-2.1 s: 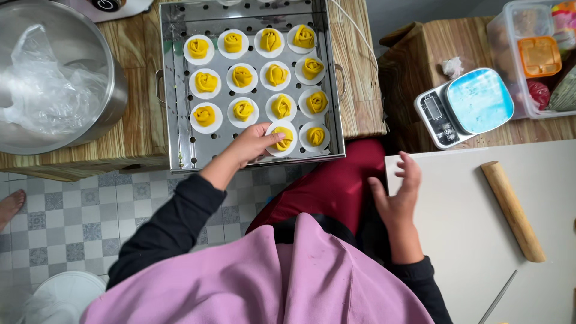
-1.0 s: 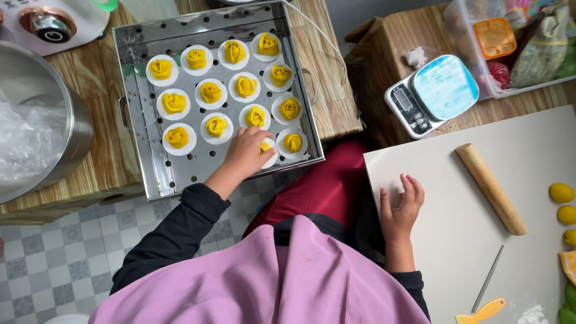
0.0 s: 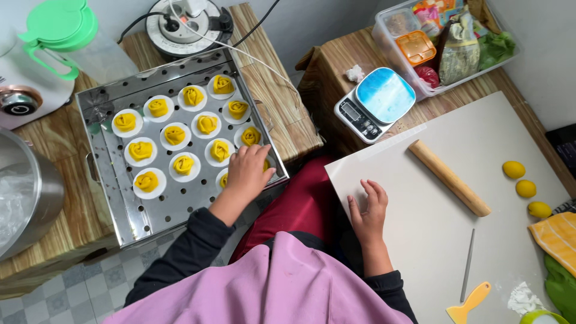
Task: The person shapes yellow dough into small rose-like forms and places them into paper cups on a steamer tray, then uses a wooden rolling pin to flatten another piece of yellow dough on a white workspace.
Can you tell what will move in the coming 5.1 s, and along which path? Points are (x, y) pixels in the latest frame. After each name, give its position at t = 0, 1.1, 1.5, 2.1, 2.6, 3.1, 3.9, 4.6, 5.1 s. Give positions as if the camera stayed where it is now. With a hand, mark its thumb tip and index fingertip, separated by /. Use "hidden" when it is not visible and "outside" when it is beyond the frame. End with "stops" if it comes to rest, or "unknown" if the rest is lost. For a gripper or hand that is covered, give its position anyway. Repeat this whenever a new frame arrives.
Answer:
piece of yellow dough: (513, 169) (513, 169) (513, 169) (513, 169) (513, 169) (513, 169) (513, 169) (514, 165) (529, 169)
left hand: (272, 172)/(268, 147) (421, 205)/(429, 177) (426, 207)/(428, 179) (422, 211)/(422, 182) (427, 209)/(426, 181) (428, 210)/(428, 183) (425, 212)/(426, 185) (428, 207)/(429, 182) (424, 205)/(425, 180)
right hand: (350, 197)/(363, 182) (443, 219)/(442, 219) (438, 220)/(439, 220) (442, 229)/(442, 228) (453, 229)/(452, 229) (453, 232)/(452, 232) (445, 235)/(457, 231) (509, 167)/(512, 161) (533, 185)/(545, 174)

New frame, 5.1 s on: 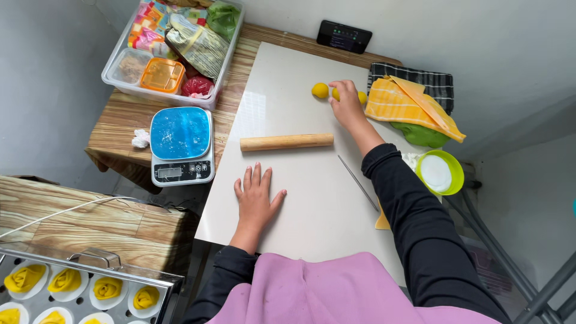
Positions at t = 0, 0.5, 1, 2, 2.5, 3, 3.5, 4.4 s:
piece of yellow dough: (320, 91) (317, 89) (371, 113) (408, 151) (313, 189) stops
left hand: (286, 190)/(270, 170) (286, 190)/(270, 170) (288, 192)/(275, 171) (287, 195)/(272, 176) (287, 196)/(273, 177) (282, 192)/(270, 174) (281, 192)/(271, 174) (271, 189)/(266, 176)
right hand: (333, 98)/(331, 85) (314, 93)/(312, 88) (371, 111)/(371, 101) (418, 148)/(412, 141) (309, 195)/(309, 184) (285, 182)/(297, 148) (312, 163)/(315, 143) (331, 158)/(329, 151)

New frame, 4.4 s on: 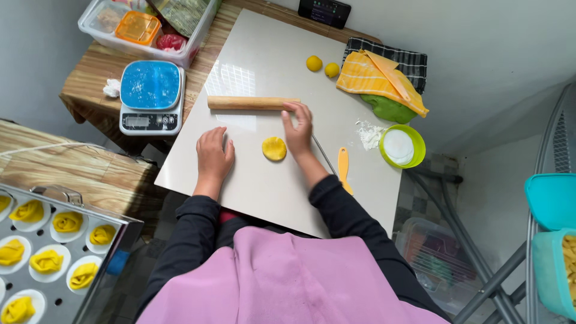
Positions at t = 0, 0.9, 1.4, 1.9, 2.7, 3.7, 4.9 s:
wooden rolling pin: (255, 103) (254, 104) (269, 130) (275, 141) (271, 159) (272, 146) (346, 137)
thin metal stick: (326, 159) (323, 144) (325, 134) (321, 124) stops
left hand: (229, 142)/(225, 128) (242, 123)/(234, 101) (259, 139)/(261, 119) (266, 125)/(264, 109) (262, 161)/(254, 137) (265, 142)/(253, 118) (277, 143)/(278, 140)
right hand: (285, 112)/(283, 105) (333, 160)/(333, 156) (334, 141)/(340, 134) (292, 128)/(298, 113) (279, 175)/(294, 152) (282, 147)/(292, 127) (336, 162)/(340, 154)

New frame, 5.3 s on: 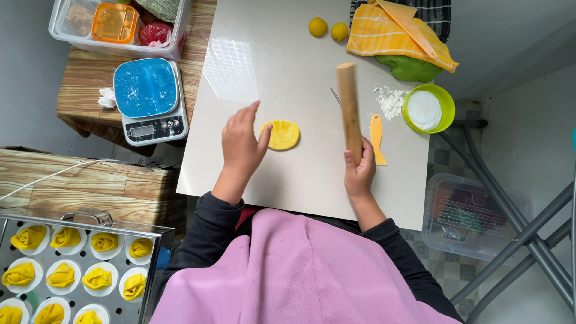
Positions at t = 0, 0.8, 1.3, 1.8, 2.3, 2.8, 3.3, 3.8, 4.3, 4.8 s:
wooden rolling pin: (351, 117) (282, 131) (279, 134) (279, 145) (279, 150) (279, 133) (278, 118) (279, 124) (279, 139) (280, 145)
left hand: (268, 128)/(257, 103) (258, 116)/(268, 88) (261, 123)/(256, 91) (265, 141)/(257, 109) (265, 156)/(255, 122) (267, 123)/(255, 89) (263, 96)/(248, 65) (262, 108)/(248, 78) (266, 134)/(252, 106) (272, 152)/(259, 130)
right hand: (348, 149)/(359, 136) (286, 110)/(300, 91) (277, 118)/(291, 96) (280, 136)/(291, 110) (281, 153)/(294, 120) (280, 114)/(297, 87) (282, 87)/(298, 59) (283, 98)/(299, 72) (287, 125)/(296, 100) (288, 153)/(295, 134)

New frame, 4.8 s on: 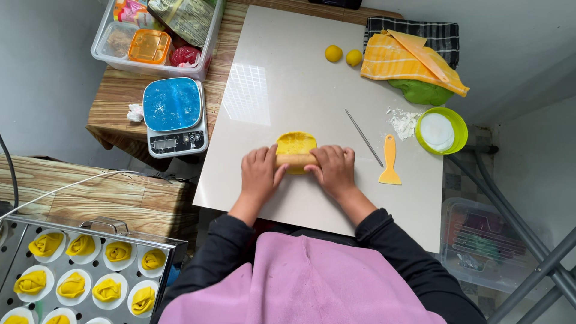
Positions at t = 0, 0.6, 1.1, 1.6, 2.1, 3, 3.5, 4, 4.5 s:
piece of yellow dough: (296, 152) (295, 153) (294, 149) (296, 151) (295, 151) (299, 151) (300, 152) (301, 159) (312, 153)
wooden rolling pin: (296, 161) (297, 135) (297, 129) (297, 140) (296, 151) (394, 170) (416, 186) (422, 181) (419, 174)
left hand: (288, 167)/(276, 146) (281, 126)/(277, 98) (287, 117)/(270, 86) (288, 131)/(273, 102) (285, 146)/(269, 125) (296, 144)/(291, 121) (296, 135)/(295, 135) (298, 153)/(298, 149) (297, 144)/(298, 130)
right hand: (304, 169)/(311, 151) (305, 116)/(317, 101) (303, 108)/(316, 87) (305, 128)/(314, 109) (304, 154)/(318, 130) (387, 187)/(402, 173) (389, 193)/(408, 177) (394, 192)/(414, 175) (394, 189)/(412, 174)

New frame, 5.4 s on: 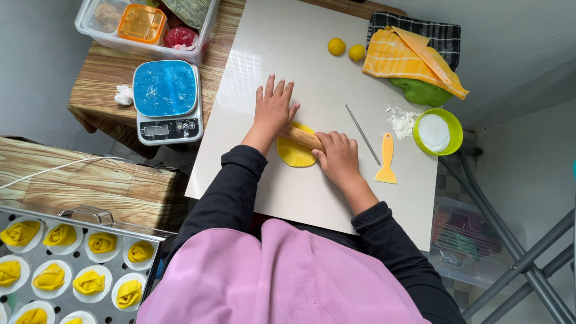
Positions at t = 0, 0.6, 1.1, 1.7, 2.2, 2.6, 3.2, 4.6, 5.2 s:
wooden rolling pin: (302, 138) (299, 141) (296, 155) (300, 160) (304, 136) (305, 127) (303, 140) (371, 146) (350, 143)
left hand: (298, 104)/(291, 84) (291, 115)/(284, 95) (284, 140)/(274, 119) (289, 151)/(275, 125) (303, 112)/(287, 89) (305, 97)/(285, 76) (300, 123)/(283, 95) (320, 184)/(312, 154) (319, 182)/(311, 153)
right hand: (312, 151)/(317, 135) (312, 129)/(319, 117) (305, 156)/(316, 135) (307, 171)/(313, 153) (310, 125)/(326, 106) (313, 110)/(331, 87) (313, 129)/(325, 107) (341, 161)/(351, 143) (326, 157)/(334, 141)

